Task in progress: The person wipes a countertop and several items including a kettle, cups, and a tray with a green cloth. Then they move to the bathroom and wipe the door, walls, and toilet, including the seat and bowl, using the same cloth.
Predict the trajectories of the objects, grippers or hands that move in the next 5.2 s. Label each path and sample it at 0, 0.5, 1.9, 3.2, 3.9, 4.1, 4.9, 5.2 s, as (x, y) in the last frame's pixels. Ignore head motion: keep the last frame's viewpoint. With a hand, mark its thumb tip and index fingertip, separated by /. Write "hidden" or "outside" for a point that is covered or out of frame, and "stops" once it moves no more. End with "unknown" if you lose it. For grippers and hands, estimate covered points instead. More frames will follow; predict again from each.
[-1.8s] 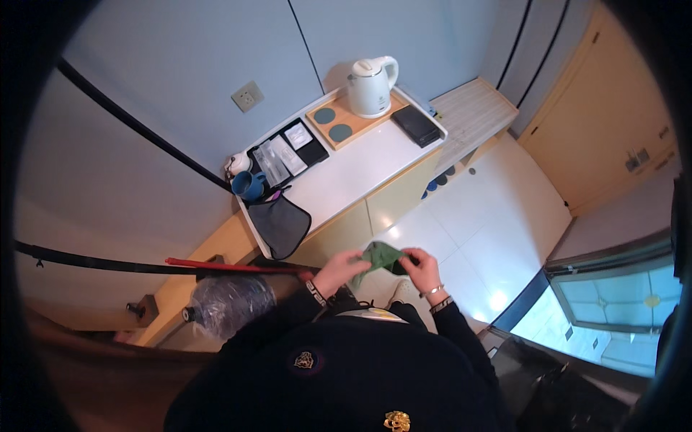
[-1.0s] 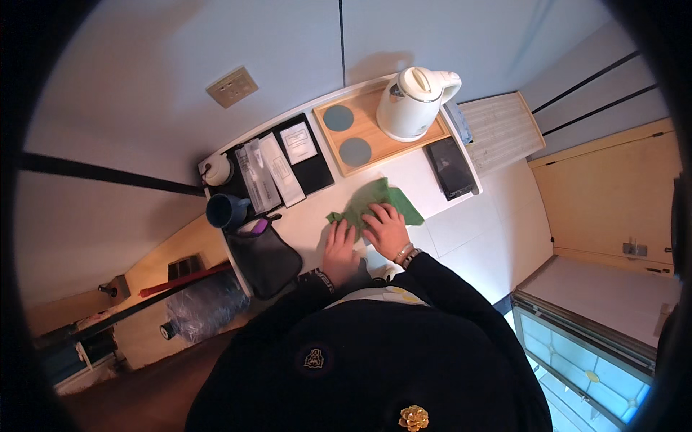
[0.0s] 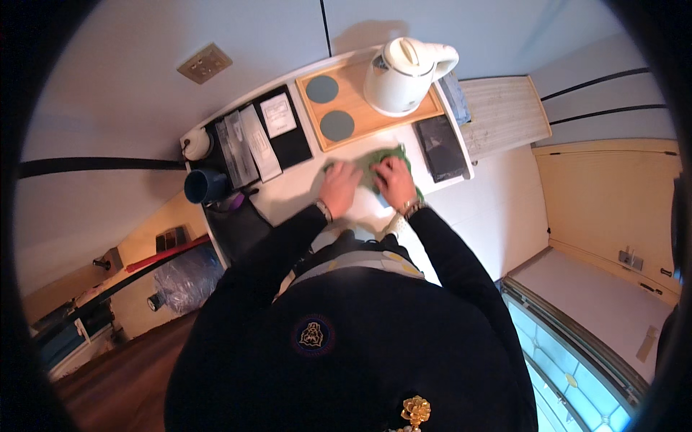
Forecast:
green cloth: (373, 167) (368, 180) (366, 145) (382, 185) (467, 176) (457, 161) (401, 58) (438, 104)
left hand: (350, 187)/(359, 174) (344, 199)/(351, 185) (341, 152)/(343, 153) (332, 147)/(333, 142) (392, 186)/(398, 160) (398, 183)/(401, 157) (403, 196)/(402, 167) (408, 195)/(410, 166)
right hand: (377, 180)/(374, 168) (372, 190)/(368, 178) (397, 167)/(397, 160) (385, 188)/(384, 170) (467, 179)/(477, 172) (456, 160)/(462, 151) (402, 67)/(398, 52) (436, 114)/(435, 98)

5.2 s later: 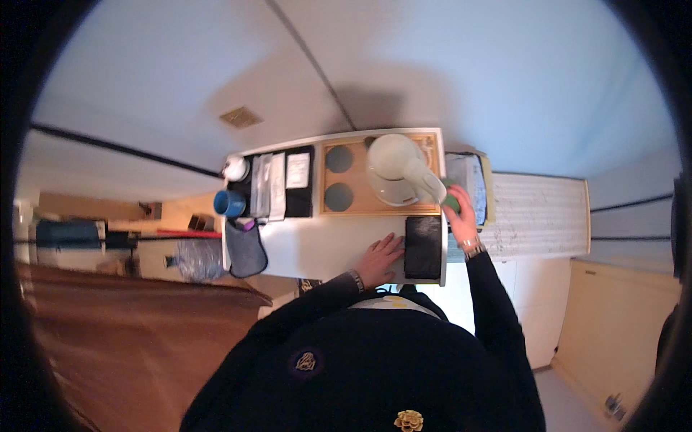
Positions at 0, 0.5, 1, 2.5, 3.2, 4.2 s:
green cloth: (450, 199) (447, 202) (395, 177) (396, 184) (331, 243) (273, 242)
dark grey pouch with purple tab: (245, 248) (245, 248) (245, 248) (245, 248) (254, 252) (240, 276)
left hand: (390, 275)/(403, 250) (399, 234)/(396, 205) (415, 208)/(411, 199) (379, 244)/(377, 232) (266, 240)/(261, 232) (243, 279)/(237, 269)
right hand: (445, 208)/(448, 192) (451, 208)/(459, 191) (397, 201)/(392, 178) (378, 212)/(369, 204) (338, 252)/(323, 235) (269, 254)/(258, 250)

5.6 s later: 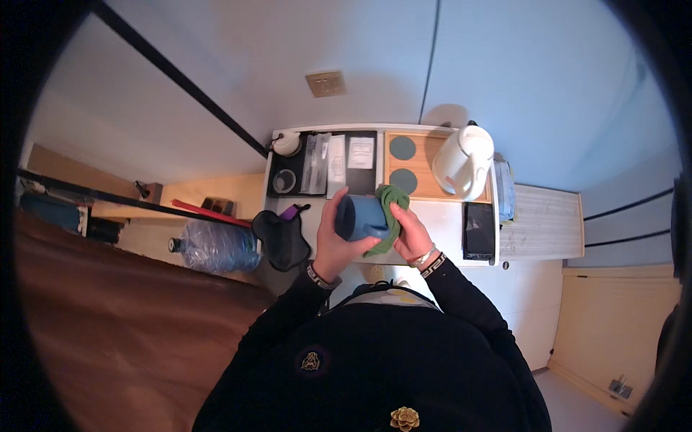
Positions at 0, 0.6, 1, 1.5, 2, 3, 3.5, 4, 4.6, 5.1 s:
green cloth: (390, 216) (428, 251) (411, 210) (365, 213) (323, 251) (370, 246) (378, 260) (385, 272) (334, 247) (293, 180)
blue mug: (360, 217) (400, 241) (389, 253) (317, 213) (304, 213) (331, 221) (355, 238) (370, 220) (359, 212) (359, 212)
left hand: (377, 241)/(347, 190) (409, 261)/(369, 197) (389, 277)/(368, 192) (328, 230)/(324, 176) (323, 226)/(328, 203) (339, 243)/(344, 200) (357, 258)/(366, 222) (372, 237)/(371, 201) (289, 185)/(288, 170) (283, 200)/(281, 175)
right hand: (396, 206)/(380, 196) (423, 270)/(425, 227) (413, 220)/(400, 191) (336, 228)/(327, 213) (333, 225)/(327, 212) (371, 244)/(377, 226) (375, 258)/(389, 251) (386, 271)/(398, 260) (335, 247)/(340, 233) (291, 180)/(294, 164)

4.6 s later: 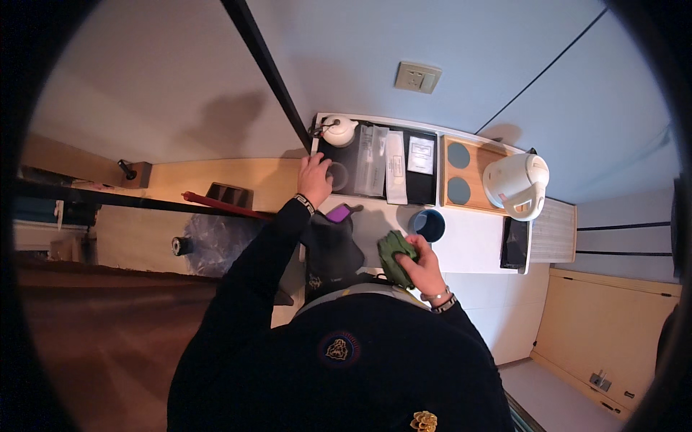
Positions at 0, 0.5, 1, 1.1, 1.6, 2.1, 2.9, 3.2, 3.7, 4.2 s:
green cloth: (396, 257) (334, 172) (331, 172) (334, 171) (336, 181) (332, 159) (353, 126) (341, 160) (323, 183) (336, 213)
small white teapot: (338, 131) (338, 131) (339, 131) (340, 133) (315, 141) (288, 172) (289, 181) (302, 166) (331, 135) (340, 137)
left hand: (329, 178)/(329, 160) (321, 195)/(321, 166) (325, 136)/(328, 122) (324, 135)/(327, 128) (299, 160)/(296, 146) (277, 193)/(272, 179) (278, 202)/(273, 187) (288, 187)/(283, 172) (316, 153)/(312, 139) (326, 148)/(325, 138)
right hand: (397, 257)/(402, 242) (331, 172)/(335, 154) (336, 186)/(338, 160) (336, 185)/(340, 160) (338, 164)/(348, 151) (333, 157)/(336, 139) (362, 121)/(369, 115) (347, 160)/(352, 149) (327, 185)/(332, 173) (340, 222)/(344, 208)

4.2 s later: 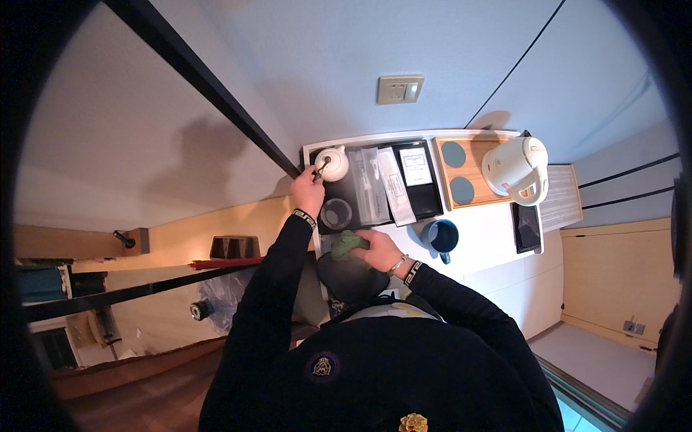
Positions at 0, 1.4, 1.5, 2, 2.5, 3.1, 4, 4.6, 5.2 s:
green cloth: (347, 244) (366, 240) (367, 241) (329, 197) (396, 198) (415, 199) (433, 182) (414, 159) (414, 182)
small square white packet: (415, 165) (415, 165) (415, 165) (415, 165) (415, 165) (415, 165) (413, 156) (390, 173) (387, 178)
long white packet: (395, 186) (395, 186) (395, 186) (395, 186) (391, 168) (404, 177) (442, 172) stops
left hand: (319, 179)/(315, 168) (343, 229)/(342, 221) (343, 230)/(341, 222) (333, 228)/(316, 194) (348, 229)/(342, 206) (396, 222)/(397, 208) (412, 184)/(413, 170) (381, 195)/(377, 196) (381, 201)/(376, 199)
right hand: (352, 252)/(353, 236) (370, 237)/(376, 226) (370, 236)/(373, 228) (333, 212)/(334, 196) (396, 197)/(402, 187) (423, 203)/(422, 188) (439, 185)/(440, 171) (413, 157)/(419, 141) (407, 165)/(407, 153)

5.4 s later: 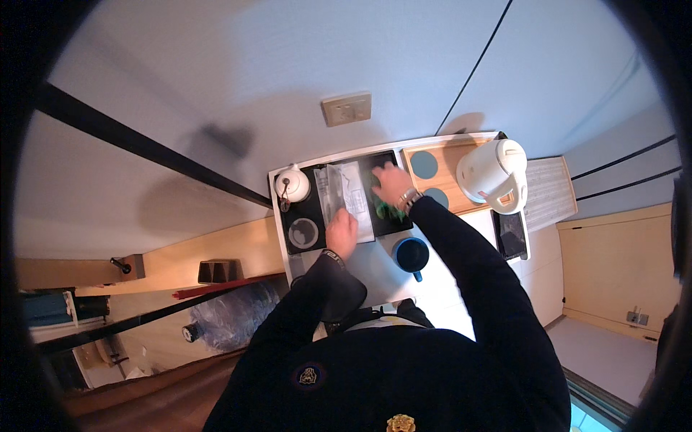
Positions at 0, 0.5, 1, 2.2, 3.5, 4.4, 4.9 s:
green cloth: (386, 202) (380, 177) (381, 170) (443, 238) (423, 265) (457, 228) (442, 275)
blue mug: (411, 255) (411, 255) (411, 255) (411, 255) (393, 208) (429, 158) (429, 158)
small square white packet: (351, 198) (351, 197) (350, 197) (379, 176) stops
left hand: (351, 218)/(346, 219) (353, 219)/(349, 211) (352, 219)/(346, 211) (383, 198)/(379, 181) (397, 225)/(389, 184) (434, 174)/(423, 140) (425, 277)/(445, 264)
right hand: (376, 190)/(377, 177) (387, 172)/(385, 167) (388, 166)/(384, 157) (444, 243)/(445, 223) (421, 276)/(417, 257) (446, 234)/(456, 215) (428, 283)/(438, 264)

